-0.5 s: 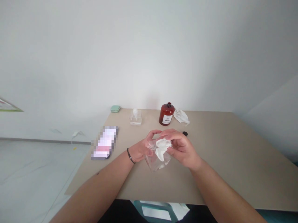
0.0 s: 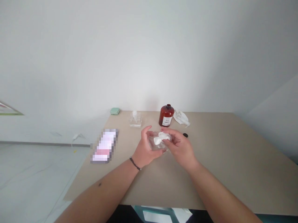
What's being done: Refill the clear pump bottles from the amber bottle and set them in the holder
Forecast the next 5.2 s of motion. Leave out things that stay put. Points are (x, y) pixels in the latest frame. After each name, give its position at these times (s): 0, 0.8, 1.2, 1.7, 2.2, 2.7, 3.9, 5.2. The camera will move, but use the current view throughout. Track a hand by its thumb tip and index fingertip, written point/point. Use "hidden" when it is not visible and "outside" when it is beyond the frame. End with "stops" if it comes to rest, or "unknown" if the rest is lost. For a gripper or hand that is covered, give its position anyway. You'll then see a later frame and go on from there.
crumpled white tissue: (161, 138) (199, 127) (208, 133) stops
white pump head: hidden hidden hidden hidden hidden hidden (173, 135) (160, 134)
left hand: (165, 150)/(151, 127) (161, 147)/(147, 127) (160, 150)/(149, 128) (160, 149)/(150, 128) (160, 149)/(150, 128) (160, 149)/(151, 128) (164, 153)/(154, 130) (160, 147)/(161, 129)
right hand: (163, 138)/(162, 131) (201, 126)/(197, 124) (184, 131)/(184, 130) (184, 133)/(183, 132) (185, 128)/(186, 127) (184, 125)/(182, 126) (173, 135)/(170, 132) (158, 136)/(155, 131)

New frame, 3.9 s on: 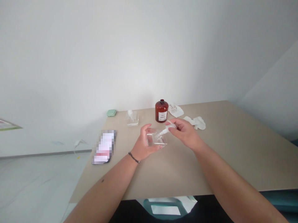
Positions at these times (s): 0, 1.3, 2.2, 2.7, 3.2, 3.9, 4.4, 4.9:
white pump head: (168, 128) (156, 129) stops
left hand: (162, 147)/(150, 126) (158, 142)/(157, 124) stops
right hand: (167, 129)/(165, 126) (154, 131)/(151, 127) (155, 132)/(153, 127) stops

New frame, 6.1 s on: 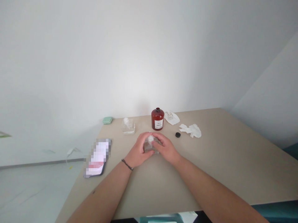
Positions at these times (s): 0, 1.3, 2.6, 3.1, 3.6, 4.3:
crumpled white tissue: (192, 130) (192, 130) (192, 130) (185, 128) (162, 132) (153, 138)
left hand: (153, 151)/(152, 134) (153, 151)/(152, 134) (155, 150)/(153, 133) (155, 154)/(143, 131) (155, 154)/(144, 133) (144, 146)/(149, 134)
right hand: (151, 142)/(149, 136) (150, 141)/(149, 137) (149, 140)/(147, 139) (187, 126)/(186, 123) (167, 132)/(164, 131) (158, 138)/(151, 135)

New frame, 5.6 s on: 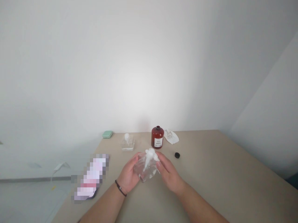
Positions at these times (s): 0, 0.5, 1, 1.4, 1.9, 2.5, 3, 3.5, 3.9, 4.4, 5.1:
clear square bottle: (147, 168) (148, 167) (147, 167) (149, 164) (144, 161) (146, 161) (148, 165) (144, 158) (145, 162) (145, 163) (145, 158)
crumpled white tissue: (153, 155) (153, 154) (155, 161) (153, 154) (150, 156) (152, 149) (152, 153) (150, 149) (152, 156) (151, 151) (152, 154)
white pump head: (150, 154) (151, 154) (150, 153) (151, 152) (147, 153) (146, 154) (148, 155) (142, 150) (144, 151) (143, 153) (144, 147)
left hand: (140, 156)/(145, 155) (142, 156)/(148, 156) (142, 161)/(145, 158) (144, 158)/(144, 149) (148, 166)/(142, 152) (153, 168)/(144, 152) (150, 172)/(145, 152) (150, 163)/(141, 149) (145, 164)/(142, 149) (149, 167)/(142, 153) (146, 161)/(139, 146)
right hand: (156, 161)/(150, 152) (151, 165)/(149, 153) (158, 163)/(151, 153) (155, 163)/(150, 150) (154, 160)/(149, 149) (155, 157)/(148, 147) (159, 150)/(147, 152) (153, 157)/(149, 145) (159, 152)/(145, 149) (154, 157)/(147, 147) (157, 155)/(148, 146)

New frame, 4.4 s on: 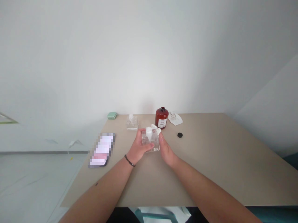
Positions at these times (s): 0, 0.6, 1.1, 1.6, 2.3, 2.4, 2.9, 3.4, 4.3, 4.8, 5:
crumpled white tissue: (156, 129) (157, 133) (157, 134) (157, 140) (157, 144) (158, 143) (160, 143) (158, 143) (165, 134) (202, 135) (199, 137)
white pump head: (149, 131) (149, 126) (153, 136) (150, 134) (145, 131) (143, 130) (150, 134) (155, 139) (154, 134) stops
left hand: (155, 143)/(147, 132) (151, 138)/(144, 126) (156, 152)/(151, 134) unknown
right hand: (160, 135)/(152, 126) (162, 134)/(153, 125) (163, 129)/(150, 134) (156, 136)/(151, 132) (160, 134)/(151, 133) (163, 133)/(153, 132) (163, 134)/(150, 133) (164, 132)/(149, 133) (166, 130)/(165, 126) (199, 122)/(201, 125) (197, 125)/(197, 122)

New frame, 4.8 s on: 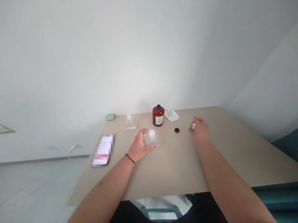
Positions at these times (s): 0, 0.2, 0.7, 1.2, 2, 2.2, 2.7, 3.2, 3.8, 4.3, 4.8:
clear square bottle: (152, 138) (151, 138) (151, 137) (152, 139) (147, 126) (142, 115) (141, 120) (141, 122) stops
crumpled white tissue: (193, 126) (193, 129) (185, 127) stops
white pump head: (152, 133) (151, 132) (150, 131) (152, 133) (149, 117) (143, 102) (140, 111) (140, 115) stops
left hand: (155, 146)/(147, 130) (155, 145)/(147, 130) (154, 143)/(147, 129) (155, 146)/(150, 131) (155, 141)/(148, 126) (151, 137)/(148, 132) (155, 142)/(151, 145) (155, 142)/(153, 145) (136, 134)/(138, 133) stops
right hand: (194, 117)/(196, 119) (192, 120)/(192, 117) (183, 122)/(183, 119) (176, 126)/(173, 121) (147, 119)/(147, 119) (141, 106)/(143, 105) (138, 113)/(139, 112) (139, 117)/(139, 116) stops

